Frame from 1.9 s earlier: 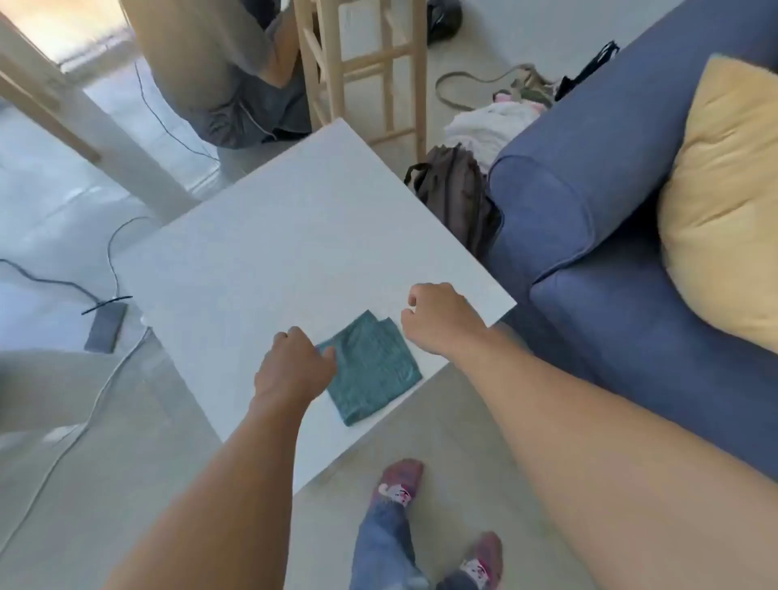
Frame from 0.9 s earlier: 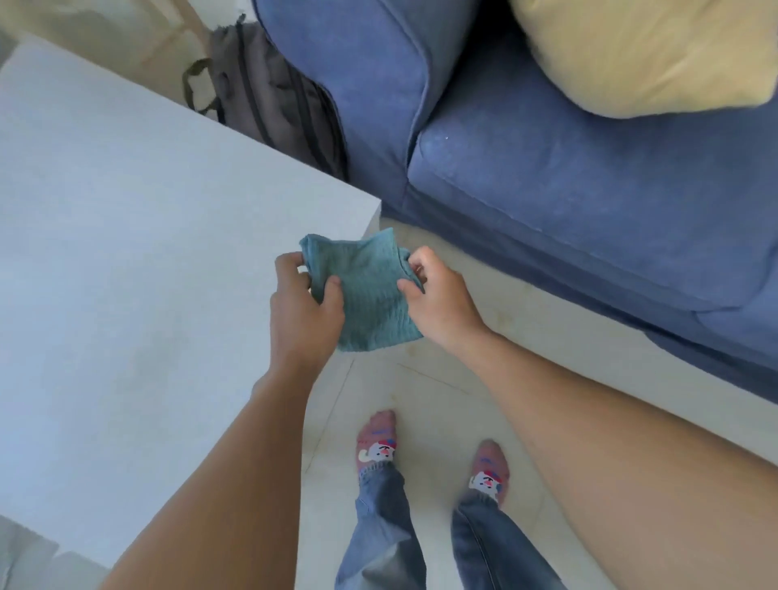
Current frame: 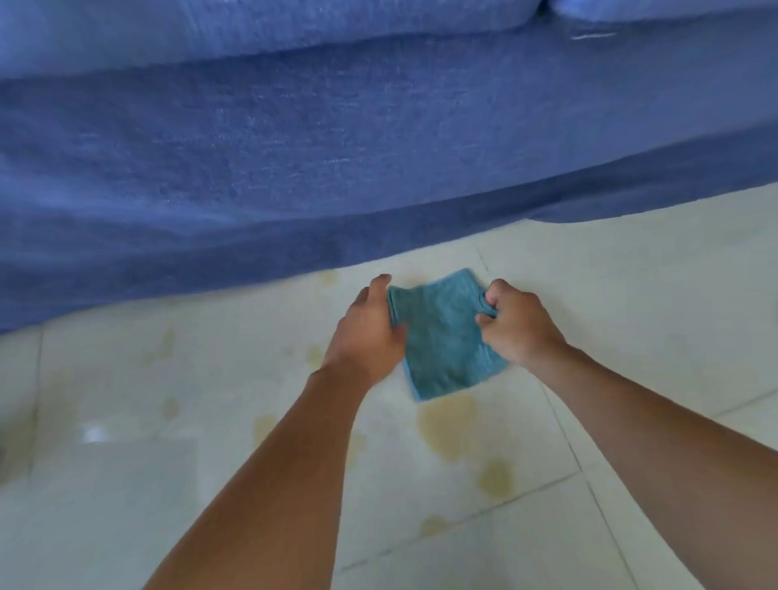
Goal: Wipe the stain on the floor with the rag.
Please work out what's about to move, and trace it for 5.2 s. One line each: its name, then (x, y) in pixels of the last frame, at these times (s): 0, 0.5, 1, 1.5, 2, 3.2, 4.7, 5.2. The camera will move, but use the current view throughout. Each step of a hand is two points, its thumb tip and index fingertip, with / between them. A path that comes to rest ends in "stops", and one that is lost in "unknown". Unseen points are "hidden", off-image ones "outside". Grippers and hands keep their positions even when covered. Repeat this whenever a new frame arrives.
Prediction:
teal rag: (445, 333) (457, 314) (495, 416) (415, 317) (218, 305) (131, 572) (357, 355) (208, 402)
left hand: (400, 323)/(389, 276) (328, 366)/(302, 308) (280, 475)/(275, 335) (264, 465)/(236, 338) (167, 486)/(102, 370) (47, 544)/(54, 473) (181, 494)/(163, 430) (140, 505)/(130, 445)
right hand: (480, 315)/(491, 310) (452, 318)/(455, 276) (468, 438)/(498, 381) (393, 336)/(400, 281) (201, 321)/(193, 271) outside/(109, 523) (332, 375)/(347, 312) (187, 430)/(195, 359)

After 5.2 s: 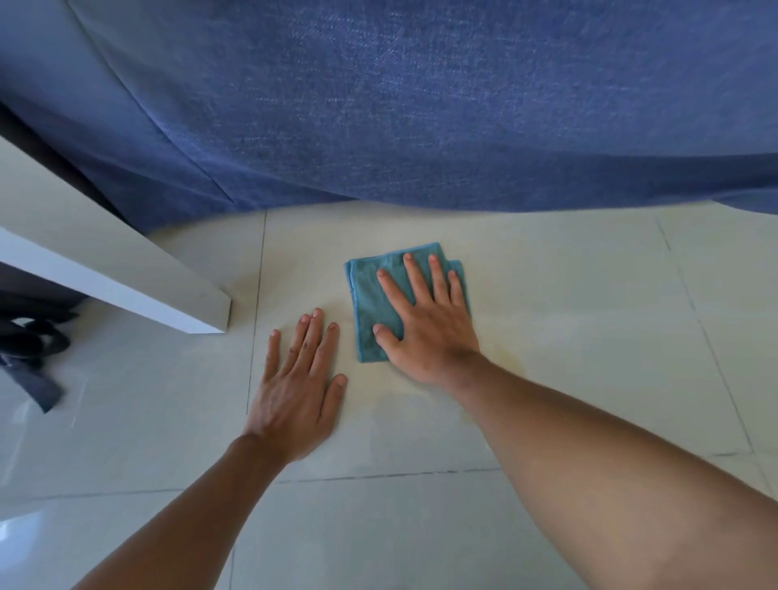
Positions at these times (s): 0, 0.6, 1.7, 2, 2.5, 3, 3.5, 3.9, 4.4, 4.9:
teal rag: (406, 303) (565, 386) (324, 417) (425, 446) (639, 380) (494, 241) (468, 326) (587, 376) (499, 265) (313, 387)
left hand: (338, 376)/(329, 327) (361, 381)/(350, 324) (261, 418)/(242, 366) (350, 398)/(340, 347) (401, 368)/(392, 315) (399, 362)/(387, 311) (386, 351)/(378, 303) (391, 358)/(384, 314) (332, 371)/(323, 327) (220, 413)/(210, 370)
right hand: (377, 327)/(386, 270) (525, 408)/(551, 351) (299, 458)/(295, 384) (394, 488)/(392, 407) (598, 392)/(628, 347) (462, 250)/(481, 209) (437, 345)/(452, 288) (550, 392)/(571, 338) (466, 277)/(485, 232) (287, 429)/(285, 363)

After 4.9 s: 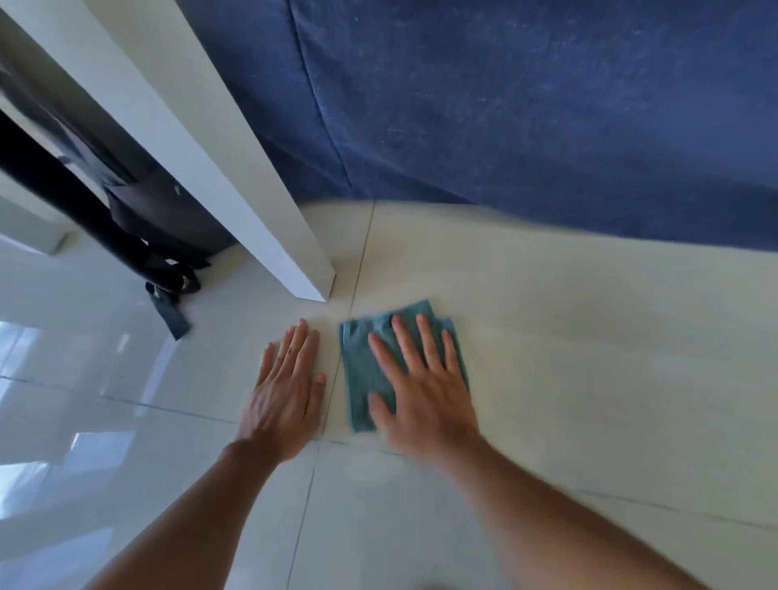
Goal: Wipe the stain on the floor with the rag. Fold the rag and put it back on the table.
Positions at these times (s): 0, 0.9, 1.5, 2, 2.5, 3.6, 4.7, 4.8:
teal rag: (400, 366) (631, 352) (475, 378) (477, 374) (511, 230) (465, 341) (455, 303) (459, 295)
left hand: (317, 371)/(310, 332) (396, 371)/(397, 329) (451, 329)/(442, 296) (447, 322)/(444, 306) (480, 164)/(482, 162) (424, 310)/(410, 276) (407, 274)/(398, 266) (430, 269)/(399, 235)
right hand: (373, 399)/(377, 339) (583, 349)/(621, 318) (514, 349)/(530, 330) (519, 313)/(515, 315) (617, 157)/(608, 143) (489, 290)/(482, 280) (501, 278)/(512, 284) (503, 260)/(511, 262)

